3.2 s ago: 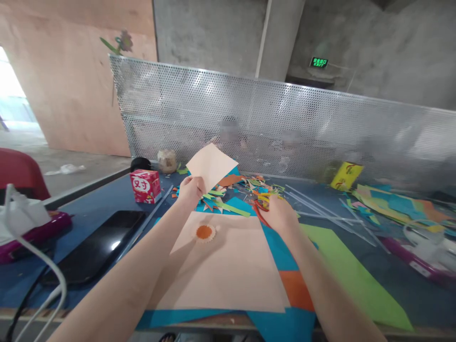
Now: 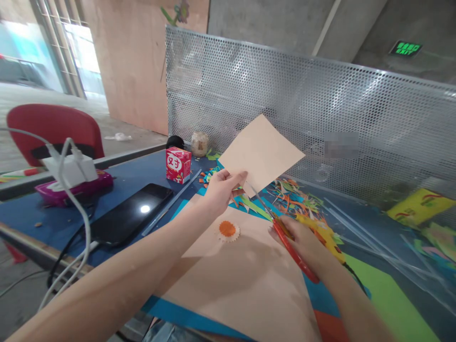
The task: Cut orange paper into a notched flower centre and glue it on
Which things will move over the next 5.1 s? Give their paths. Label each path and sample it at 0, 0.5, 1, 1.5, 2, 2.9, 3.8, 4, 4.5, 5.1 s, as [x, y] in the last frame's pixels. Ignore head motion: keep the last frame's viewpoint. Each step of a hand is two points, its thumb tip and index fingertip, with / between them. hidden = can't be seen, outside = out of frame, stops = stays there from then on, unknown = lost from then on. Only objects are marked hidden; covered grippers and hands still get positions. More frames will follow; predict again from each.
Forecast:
small peach paper sheet: [261, 155] [261, 155] [261, 157] [260, 157] [258, 160] [256, 164] [261, 165] [259, 167] [266, 167] [263, 168]
left hand: [249, 172]/[246, 171] [249, 172]/[246, 172] [249, 173]/[246, 173] [249, 174]/[246, 173] [249, 175]/[247, 174] [239, 164]/[238, 165] [242, 165]/[240, 168] [242, 166]/[238, 168] [246, 169]/[239, 172] [245, 169]/[240, 168]

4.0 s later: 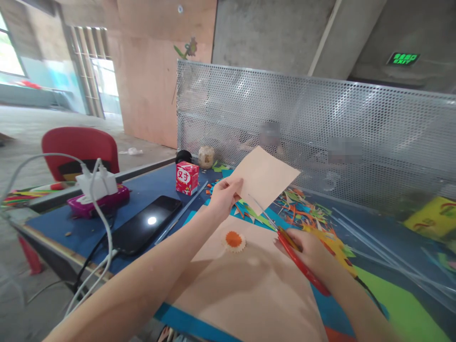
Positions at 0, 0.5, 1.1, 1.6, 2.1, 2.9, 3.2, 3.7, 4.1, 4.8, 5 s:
small peach paper sheet: [262, 179] [269, 179] [266, 180] [272, 180] [271, 180] [273, 183] [276, 183] [268, 185] [271, 184] [253, 187] [257, 186]
left hand: [247, 178]/[243, 180] [250, 181]/[244, 184] [249, 181]/[245, 180] [251, 182]/[247, 182] [251, 182]/[247, 184] [253, 184]/[250, 188] [255, 185]/[249, 190] [257, 186]/[251, 191] [257, 187]/[251, 189] [249, 179]/[249, 180] [250, 179]/[250, 181]

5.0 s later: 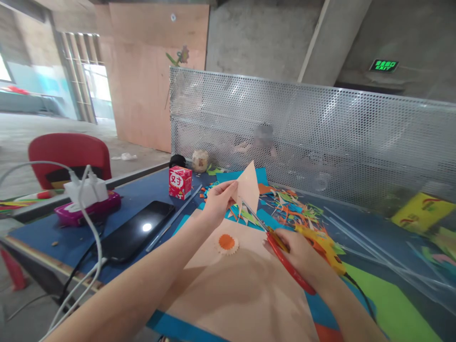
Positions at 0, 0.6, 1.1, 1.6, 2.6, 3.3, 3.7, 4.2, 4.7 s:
small peach paper sheet: [247, 188] [250, 190] [251, 191] [250, 193] [255, 194] [249, 196] [250, 197] [252, 196] [253, 195]
left hand: [241, 182]/[241, 184] [243, 184]/[243, 187] [243, 185]/[244, 187] [244, 186]/[246, 187] [245, 187]/[246, 189] [246, 189]/[244, 202] [246, 190]/[244, 199] [247, 190]/[245, 200] [247, 192]/[249, 194]

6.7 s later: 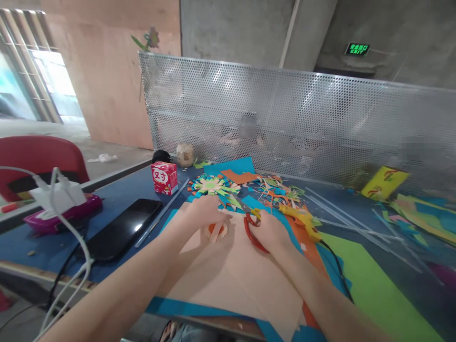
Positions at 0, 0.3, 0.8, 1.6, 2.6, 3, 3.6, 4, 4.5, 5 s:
red and yellow scissors: [251, 221] [253, 219] [258, 219] [261, 225] [266, 232] stops
orange notched flower centre: [217, 229] [217, 229] [217, 229] [217, 229] [222, 227] [239, 218] [247, 224] [246, 216] [249, 215] [250, 218]
narrow peach paper strip: [215, 233] [223, 221] [221, 213] [230, 201] [256, 206] [260, 200] [261, 200] [263, 199] [256, 204] [253, 203]
left hand: [228, 216]/[217, 211] [220, 213]/[220, 211] [217, 212]/[222, 204] [231, 192]/[229, 197] [225, 220]/[232, 209] [242, 210]/[245, 201] [249, 217]/[248, 212] [248, 213]/[247, 215] [251, 210]/[247, 211] [255, 212]/[247, 203]
right hand: [249, 217]/[256, 222] [252, 218]/[258, 220] [253, 216]/[261, 218] [251, 215]/[253, 208] [249, 210]/[249, 215] [248, 210]/[248, 211] [251, 212]/[252, 206] [259, 200]/[260, 200] [261, 199]/[258, 202] [256, 207]/[255, 202]

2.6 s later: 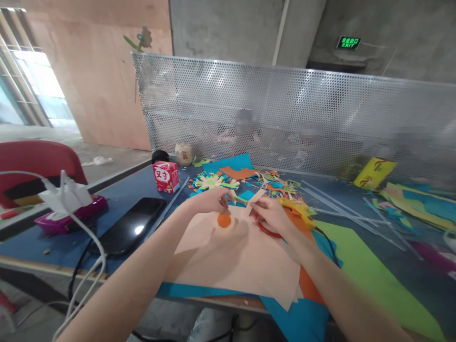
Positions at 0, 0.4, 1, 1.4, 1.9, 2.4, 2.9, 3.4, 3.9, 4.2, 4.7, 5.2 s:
red and yellow scissors: [262, 221] [262, 221] [262, 221] [262, 221] [262, 221] [262, 221] [262, 221] [262, 221] [264, 216] [262, 216] [259, 205] [258, 207]
orange notched flower centre: [224, 219] [240, 210] [249, 216] [248, 208] [251, 207] [251, 209] [252, 213] [248, 214] stops
narrow peach paper strip: [256, 199] [259, 193] [260, 193] [262, 192] [255, 197] [253, 196] [255, 199] [256, 196] [243, 188] [236, 172] [226, 170] [229, 171]
left hand: [228, 214]/[233, 203] [243, 203]/[245, 195] [250, 209]/[248, 205] [248, 205]/[248, 208] [251, 203]/[247, 204] [255, 204]/[247, 197] [255, 208]/[249, 202] [254, 205]/[251, 206] [244, 193]/[240, 195] [239, 188]/[234, 189] [226, 182]/[222, 182] [228, 181]/[223, 181]
right hand: [249, 203]/[249, 208] [248, 203]/[248, 203] [251, 205]/[252, 199] [258, 193]/[259, 193] [260, 192]/[257, 195] [255, 200]/[255, 195] [257, 200]/[256, 197] [260, 196]/[259, 193] [261, 211]/[262, 206] [260, 219]/[266, 215] [253, 206]/[261, 201] [251, 207]/[260, 204]

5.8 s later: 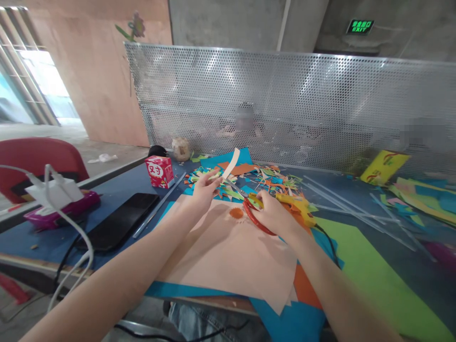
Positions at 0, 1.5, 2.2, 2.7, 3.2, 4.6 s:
red and yellow scissors: [253, 205] [253, 206] [255, 214] [248, 215] [253, 221] [253, 221]
narrow peach paper strip: [231, 164] [236, 167] [214, 166] hidden hidden hidden
yellow hot glue gun: [300, 207] [300, 207] [300, 207] [300, 207] hidden [273, 186]
left hand: [225, 178]/[221, 171] [226, 180]/[222, 174] [222, 167]/[219, 167] [251, 175]/[250, 169] [241, 191]/[242, 188] [244, 192]/[246, 194]
right hand: [245, 204]/[254, 203] [247, 204]/[256, 207] [251, 208]/[258, 210] [246, 217]/[250, 210] [270, 196]/[275, 196] [274, 190]/[283, 188]

